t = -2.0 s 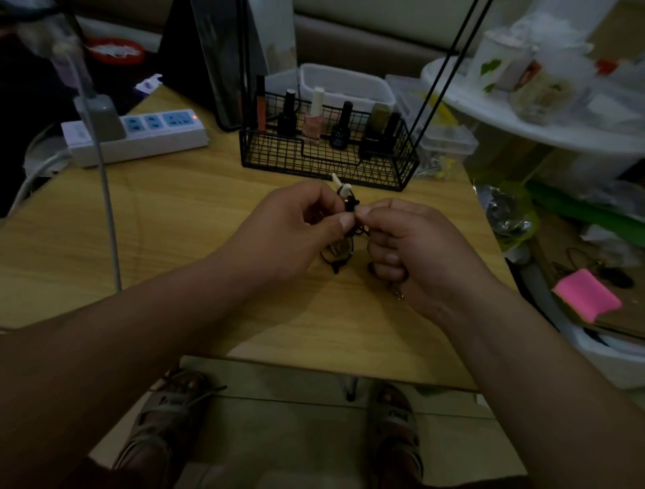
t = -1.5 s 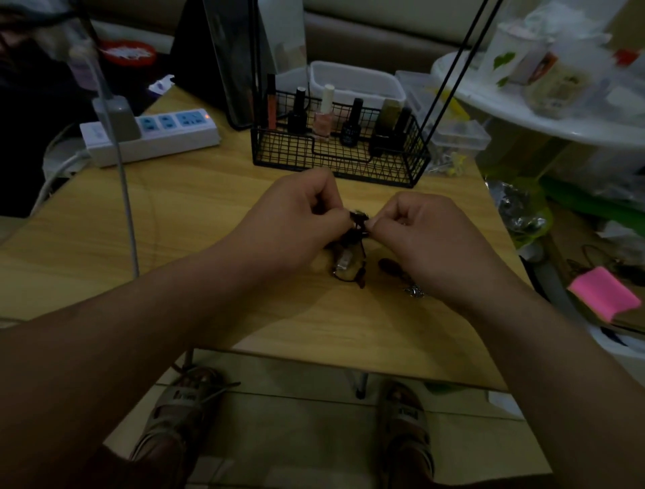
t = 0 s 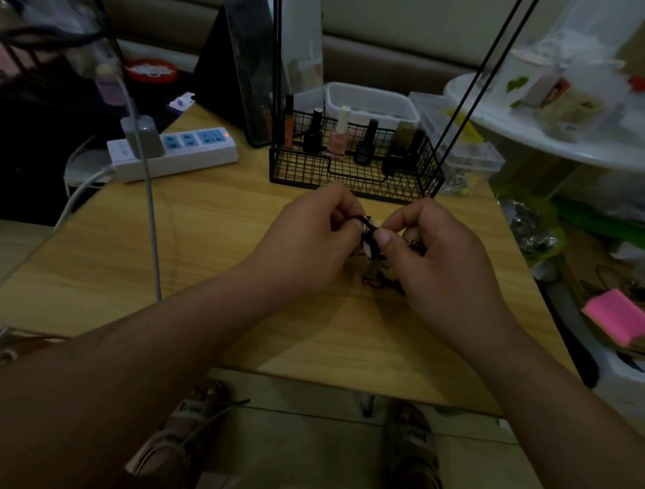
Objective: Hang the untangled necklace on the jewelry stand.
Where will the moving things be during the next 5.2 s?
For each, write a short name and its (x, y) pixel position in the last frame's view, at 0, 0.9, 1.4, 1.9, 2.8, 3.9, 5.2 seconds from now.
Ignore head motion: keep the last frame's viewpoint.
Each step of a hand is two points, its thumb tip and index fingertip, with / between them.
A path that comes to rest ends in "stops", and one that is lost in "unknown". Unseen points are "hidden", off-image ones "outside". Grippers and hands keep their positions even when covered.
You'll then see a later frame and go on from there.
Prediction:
black cord necklace: (372, 252) (369, 257) (371, 256) (357, 254) (345, 252) (380, 242) (376, 254)
tangled chain necklaces with starfish and oval pendants: (368, 242) (377, 254) (381, 248) (367, 240) (365, 255) (394, 252) (415, 297)
left hand: (358, 222)/(363, 222) (365, 234)/(366, 234) (367, 228)/(378, 234) (361, 213)/(361, 233) (369, 213)/(360, 241) (367, 244)/(368, 238) (371, 220)/(372, 220)
right hand: (381, 233)/(387, 234) (385, 234)/(383, 245) (392, 226)/(382, 228) (377, 230)/(380, 247) (381, 233)/(378, 234) (414, 211)/(426, 235) (383, 227)/(387, 221)

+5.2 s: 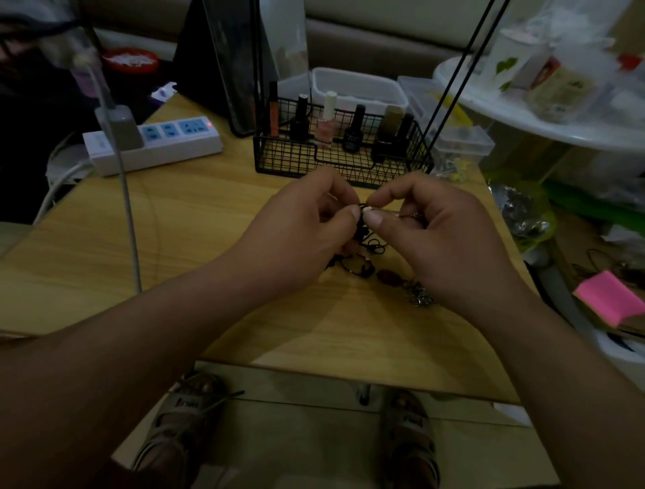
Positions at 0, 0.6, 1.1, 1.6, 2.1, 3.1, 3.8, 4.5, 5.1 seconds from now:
black cord necklace: (363, 242) (358, 260) (350, 251) (350, 247) (350, 237) (349, 234) (349, 236) (353, 236) (348, 242)
tangled chain necklaces with starfish and oval pendants: (403, 284) (362, 232) (358, 226) (359, 191) (366, 186) (382, 188) (382, 193) (387, 195) (373, 200)
left hand: (356, 207)/(358, 207) (353, 218)/(340, 219) (334, 202)/(326, 206) (344, 198)/(339, 206) (351, 202)/(351, 193) (348, 197)/(355, 197) (341, 206)/(356, 200) (352, 222)/(367, 218) (354, 201)/(360, 209)
right hand: (369, 214)/(372, 208) (361, 222)/(370, 221) (367, 211)/(370, 218) (366, 205)/(376, 206) (362, 218)/(371, 223) (390, 203)/(379, 207) (394, 201)/(381, 215) (401, 197)/(383, 209) (387, 201)/(370, 224)

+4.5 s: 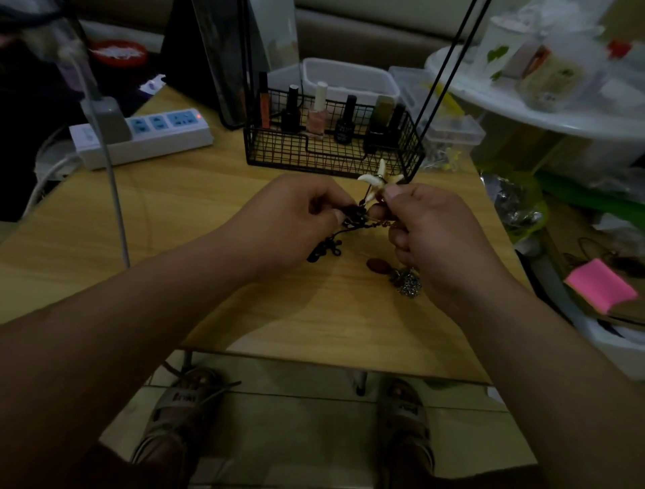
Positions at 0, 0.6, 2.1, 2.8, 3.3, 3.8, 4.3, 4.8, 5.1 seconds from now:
black cord necklace: (345, 226) (339, 232) (336, 239) (340, 250) (338, 246) (337, 250) (338, 243) stops
tangled chain necklaces with starfish and oval pendants: (378, 184) (364, 189) (360, 196) (388, 274) (390, 274) (355, 206) (354, 193) stops
left hand: (343, 212)/(358, 208) (345, 190)/(351, 198) (343, 198)/(338, 204) (354, 212)/(343, 210) (340, 210)/(345, 212) (332, 199)/(336, 219) (334, 192)/(329, 198) (332, 192)/(331, 198) (333, 199)/(337, 203)
right hand: (391, 186)/(374, 199) (378, 190)/(361, 213) (395, 177)/(388, 209) (362, 221)/(385, 227) (367, 224)/(386, 229) (350, 208)/(359, 189) (363, 197)/(363, 200) (373, 189)/(368, 193) (369, 191)/(367, 197)

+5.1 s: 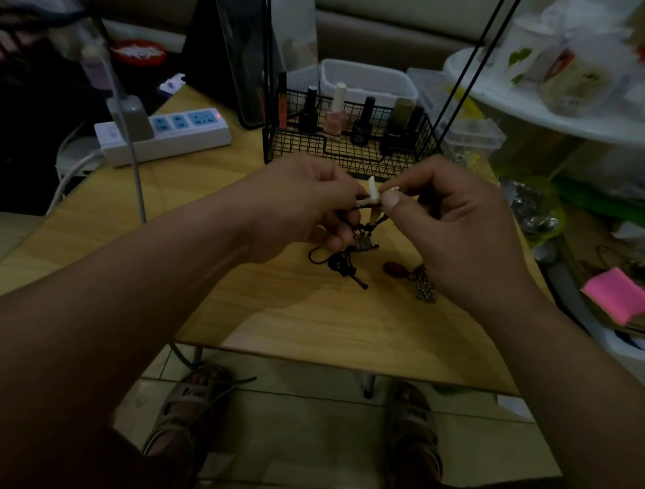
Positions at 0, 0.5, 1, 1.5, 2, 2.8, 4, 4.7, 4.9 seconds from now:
black cord necklace: (353, 247) (351, 234) (355, 254) (355, 254) (358, 253) (355, 256) (306, 236) stops
tangled chain necklaces with starfish and oval pendants: (376, 196) (384, 175) (373, 174) (380, 202) (380, 199) (380, 203) (445, 261) (416, 205) (406, 204)
left hand: (353, 201)/(357, 205) (351, 181)/(360, 196) (370, 207)/(375, 195) (342, 180)/(341, 186) (348, 182)/(357, 194) (365, 199)/(367, 201) (323, 174)/(329, 203) (341, 130)/(353, 149) (335, 112)/(349, 125)
right hand: (391, 195)/(388, 200) (406, 180)/(401, 178) (395, 181)/(387, 181) (415, 206)/(405, 192) (397, 207)/(404, 205) (367, 212)/(363, 195) (443, 170)/(433, 185) (424, 175)/(400, 183) (418, 240)/(404, 234)

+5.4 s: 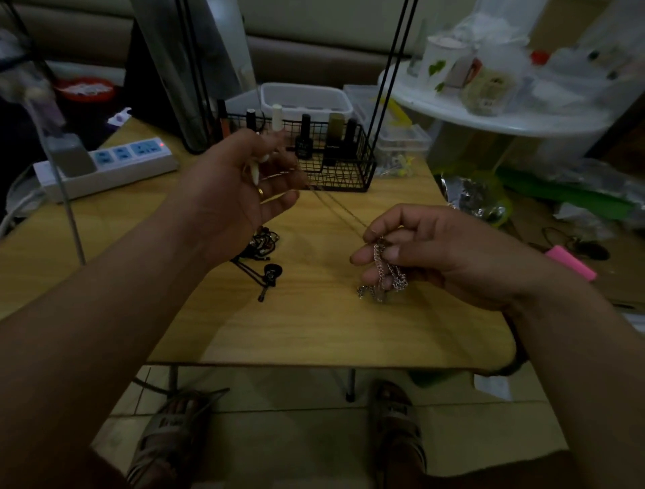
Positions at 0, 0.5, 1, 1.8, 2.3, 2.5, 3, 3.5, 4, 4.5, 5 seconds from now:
tangled chain necklaces with starfish and oval pendants: (375, 247) (365, 257) (362, 221) (386, 205) (381, 206) (379, 218) (384, 222) (378, 225) (376, 225) (363, 269) (362, 264)
left hand: (278, 146)/(288, 153) (336, 213)/(344, 205) (288, 152)/(305, 139) (301, 209)/(332, 184) (327, 236)/(332, 252) (325, 212)/(350, 214) (362, 212)/(369, 229) (352, 200)/(362, 226) (366, 206)/(359, 217) (387, 241)/(387, 221) (371, 222)/(380, 226)
right hand: (387, 258)/(368, 244) (391, 241)/(381, 244) (406, 197)/(397, 209) (429, 135)/(407, 151) (419, 96)/(396, 120) (412, 106)/(391, 129) (423, 142)/(407, 161) (446, 158)/(451, 178) (456, 159)/(466, 170) (391, 195)/(387, 180) (395, 180)/(380, 171)

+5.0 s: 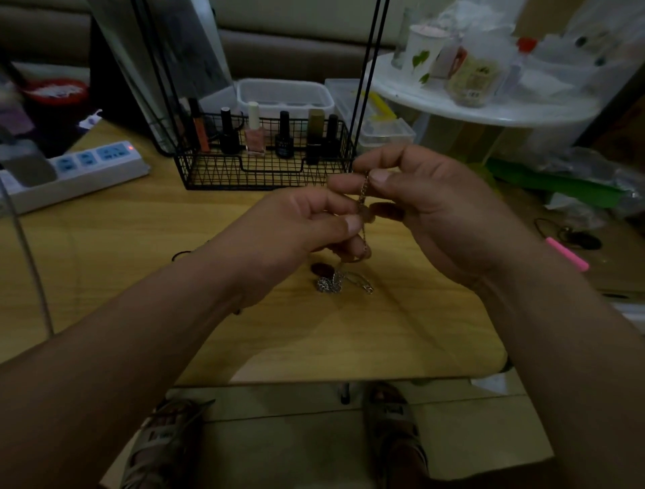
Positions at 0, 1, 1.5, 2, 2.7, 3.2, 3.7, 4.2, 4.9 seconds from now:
tangled chain necklaces with starfish and oval pendants: (343, 270) (334, 277) (322, 280) (317, 278) (316, 280) (313, 275) (313, 275) (313, 280) (312, 267)
left hand: (350, 226)/(360, 229) (348, 235)/(346, 245) (349, 232)/(341, 232) (333, 225)/(334, 229) (338, 228)/(331, 221) (326, 209)/(324, 211) (325, 215)/(326, 212) (330, 229)/(328, 224) (327, 202)/(333, 204)
right hand: (374, 179)/(358, 171) (355, 218)/(351, 228) (354, 216)/(351, 227) (349, 212)/(346, 225) (349, 217)/(341, 228) (346, 210)/(332, 221) (351, 212)/(350, 218) (344, 221)/(344, 226) (345, 204)/(331, 217)

